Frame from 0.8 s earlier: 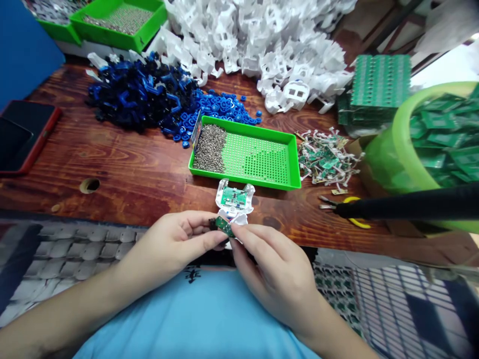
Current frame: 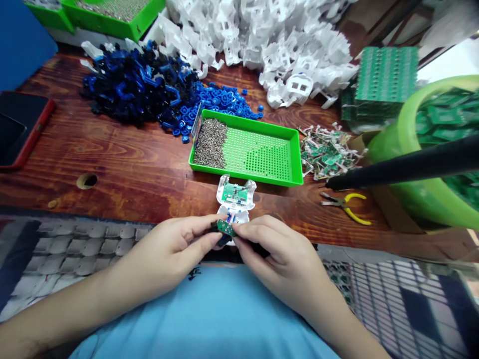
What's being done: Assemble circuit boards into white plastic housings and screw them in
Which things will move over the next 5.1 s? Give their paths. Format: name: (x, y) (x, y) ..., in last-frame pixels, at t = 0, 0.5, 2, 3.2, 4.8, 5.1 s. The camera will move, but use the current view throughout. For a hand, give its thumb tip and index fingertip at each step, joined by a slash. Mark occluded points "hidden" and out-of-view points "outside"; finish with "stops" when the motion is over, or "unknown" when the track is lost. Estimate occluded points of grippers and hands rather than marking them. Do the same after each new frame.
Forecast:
white plastic housing with green board: (235, 204) (235, 204) (231, 209) (226, 214) (226, 213) (230, 211)
small green circuit board with black bracket: (225, 229) (223, 225) (232, 219) (219, 227) (224, 222) (227, 220)
black electric screwdriver: (419, 166) (419, 166) (419, 166) (419, 166) (419, 166) (423, 189)
left hand: (227, 237)/(243, 217) (222, 231)/(231, 215) (214, 242)/(211, 214) (226, 230)/(232, 206) (227, 224)/(233, 220) (232, 219)/(233, 206)
right hand: (243, 240)/(232, 234) (241, 238)/(230, 229) (239, 232)/(239, 211) (230, 244)/(225, 224) unknown

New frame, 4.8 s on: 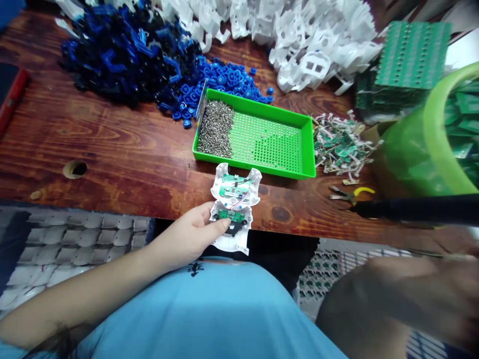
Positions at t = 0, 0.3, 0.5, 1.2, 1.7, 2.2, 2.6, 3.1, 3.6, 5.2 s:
black electric screwdriver: (430, 209) outside outside outside outside hidden hidden hidden hidden hidden
left hand: (237, 219)/(242, 215) (242, 214)/(241, 199) (244, 215)/(242, 197) (247, 211)/(244, 199) (246, 213)/(240, 200) (243, 211)/(241, 196) (241, 213)/(239, 197) (241, 213)/(241, 195) (245, 216)/(244, 198) (241, 213)/(243, 196)

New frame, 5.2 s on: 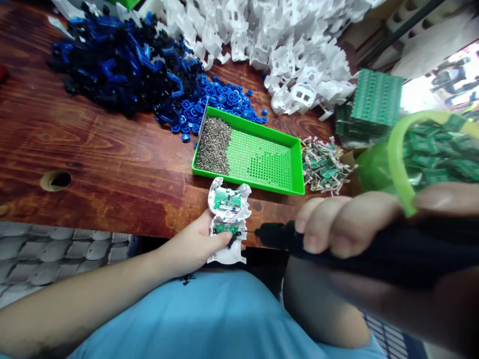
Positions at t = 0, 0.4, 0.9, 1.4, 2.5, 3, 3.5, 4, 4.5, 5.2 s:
black electric screwdriver: (393, 244) hidden hidden (432, 168) (406, 152) hidden (388, 250) (374, 243) (373, 242) (370, 240)

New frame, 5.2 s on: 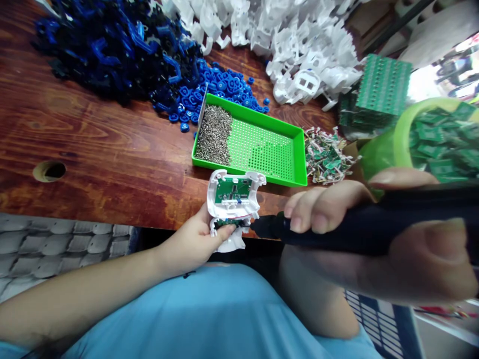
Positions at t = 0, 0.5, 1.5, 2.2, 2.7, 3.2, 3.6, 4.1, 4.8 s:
white plastic housing with green board: (233, 210) (227, 210) (230, 213) (233, 211) (232, 218) (231, 220) (231, 221) (231, 220) (232, 217)
black electric screwdriver: (389, 222) hidden (430, 182) (413, 118) (417, 162) hidden hidden (414, 154) (422, 120)
left hand: (239, 224)/(236, 204) (239, 221)/(235, 201) (241, 229)/(240, 206) (243, 226)/(242, 208) (241, 233)/(240, 207) (240, 236)/(240, 205) (240, 237)/(240, 205) (243, 235)/(241, 211) (245, 231)/(240, 212)

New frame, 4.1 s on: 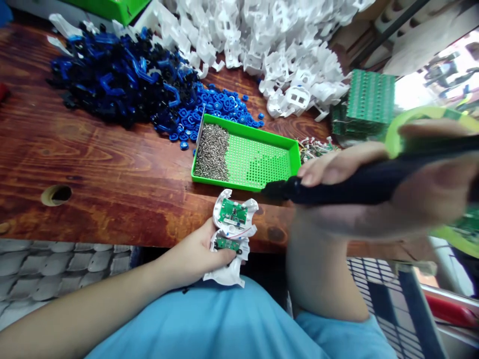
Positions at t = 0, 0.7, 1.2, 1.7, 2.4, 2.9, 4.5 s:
black electric screwdriver: (389, 181) (397, 143) (396, 149) (373, 249) (363, 257) (416, 203) hidden
left hand: (243, 252)/(240, 225) (245, 248)/(239, 226) (240, 257)/(239, 223) (235, 263)/(238, 215) (234, 257)/(236, 211) (228, 266)/(233, 220) (229, 266)/(232, 207)
right hand: (419, 133)/(388, 137) (349, 139)/(347, 134) (350, 142)/(349, 138) unknown

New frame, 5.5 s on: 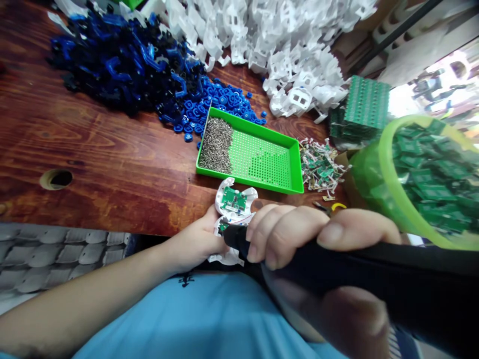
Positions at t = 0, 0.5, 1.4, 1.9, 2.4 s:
white plastic housing with green board: (233, 220) (230, 225) (275, 299) (273, 309) (271, 305)
small green circuit board with black bracket: (223, 228) (226, 236) (268, 305) (263, 313) hidden
black electric screwdriver: (378, 274) (478, 266) outside stops
left hand: (235, 249)/(238, 200) (237, 255)/(234, 212) (275, 318)/(270, 256) (274, 323)/(269, 270) (272, 327)/(269, 275)

